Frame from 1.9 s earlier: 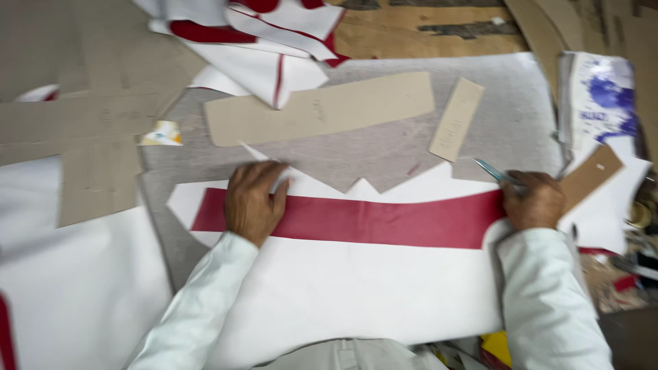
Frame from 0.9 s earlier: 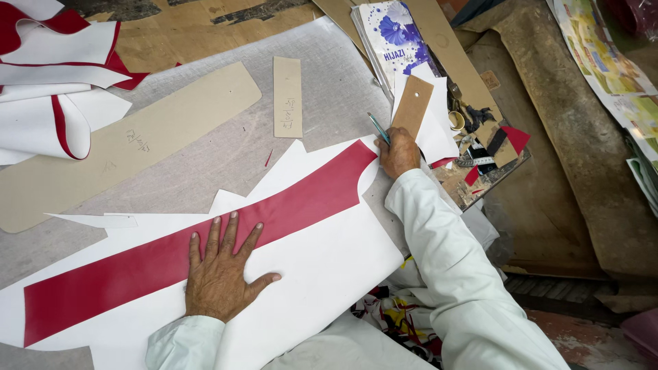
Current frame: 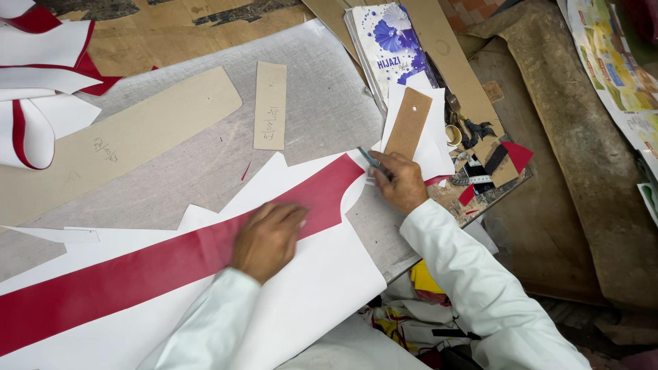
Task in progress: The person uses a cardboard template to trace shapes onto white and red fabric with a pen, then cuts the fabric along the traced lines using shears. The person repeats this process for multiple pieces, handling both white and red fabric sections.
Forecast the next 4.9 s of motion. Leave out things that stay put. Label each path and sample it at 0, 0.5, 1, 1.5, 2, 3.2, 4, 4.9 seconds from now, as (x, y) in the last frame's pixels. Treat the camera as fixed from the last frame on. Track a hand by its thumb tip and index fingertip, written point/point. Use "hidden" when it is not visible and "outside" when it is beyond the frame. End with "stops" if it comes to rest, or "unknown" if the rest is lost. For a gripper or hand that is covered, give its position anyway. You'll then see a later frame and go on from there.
teal craft knife: (373, 162) (360, 164) (387, 198) (355, 196) (347, 203) (346, 238) (355, 243) (74, 325)
left hand: (300, 222)/(308, 209) (355, 182)/(354, 158) (348, 184)/(354, 160) (329, 196)/(366, 172) (320, 214)/(368, 179) (321, 223)/(364, 175) (319, 201)/(364, 174) outside
right hand: (371, 169)/(368, 154) (356, 168)/(349, 152) (390, 203)/(383, 187) (353, 182)/(371, 167) (353, 180)/(369, 170) (339, 233)/(345, 214) (354, 254)/(349, 231) (39, 341)/(2, 348)

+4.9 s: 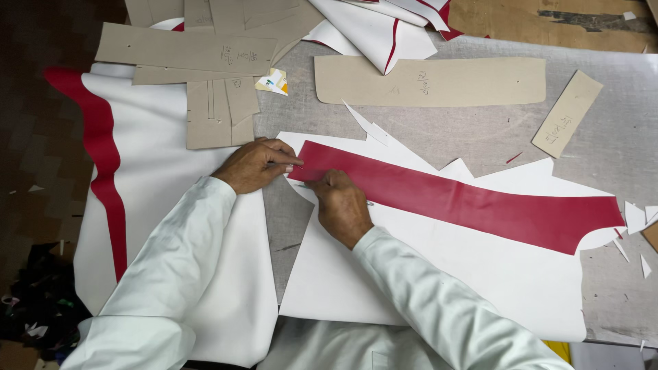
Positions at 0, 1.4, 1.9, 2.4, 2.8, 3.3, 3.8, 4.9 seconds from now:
teal craft knife: (337, 194) (466, 232) (573, 267) (592, 259) (564, 259) (580, 180) (313, 129) hidden
left hand: (293, 170)/(306, 162) (459, 205)/(473, 205) (439, 198)/(471, 207) (434, 203)/(469, 201) (397, 205)/(402, 194) (348, 196)/(333, 180) (351, 194)/(332, 181) (345, 180)/(315, 146)
right hand: (323, 190)/(307, 180) (450, 232)/(436, 219) (566, 264)/(554, 256) (577, 251)/(593, 230) (547, 247)/(570, 233) (566, 185)/(572, 170) (310, 164)/(293, 167) (316, 143)/(312, 135)

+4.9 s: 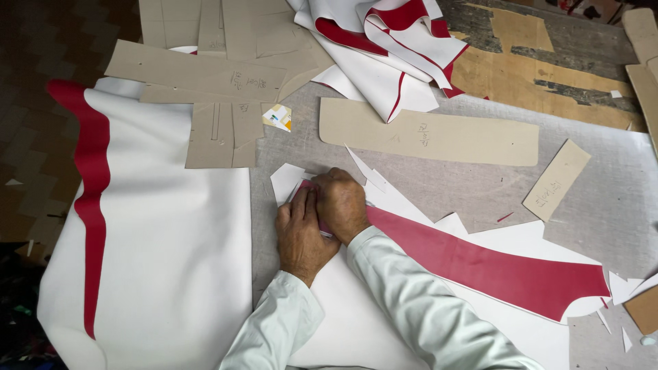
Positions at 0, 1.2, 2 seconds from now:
teal craft knife: hidden (466, 245) (549, 278)
left hand: (340, 225)/(313, 188) (432, 214)/(430, 202) (419, 205)/(410, 199)
right hand: (315, 186)/(311, 177) (440, 245)/(431, 228) (524, 275)/(511, 259)

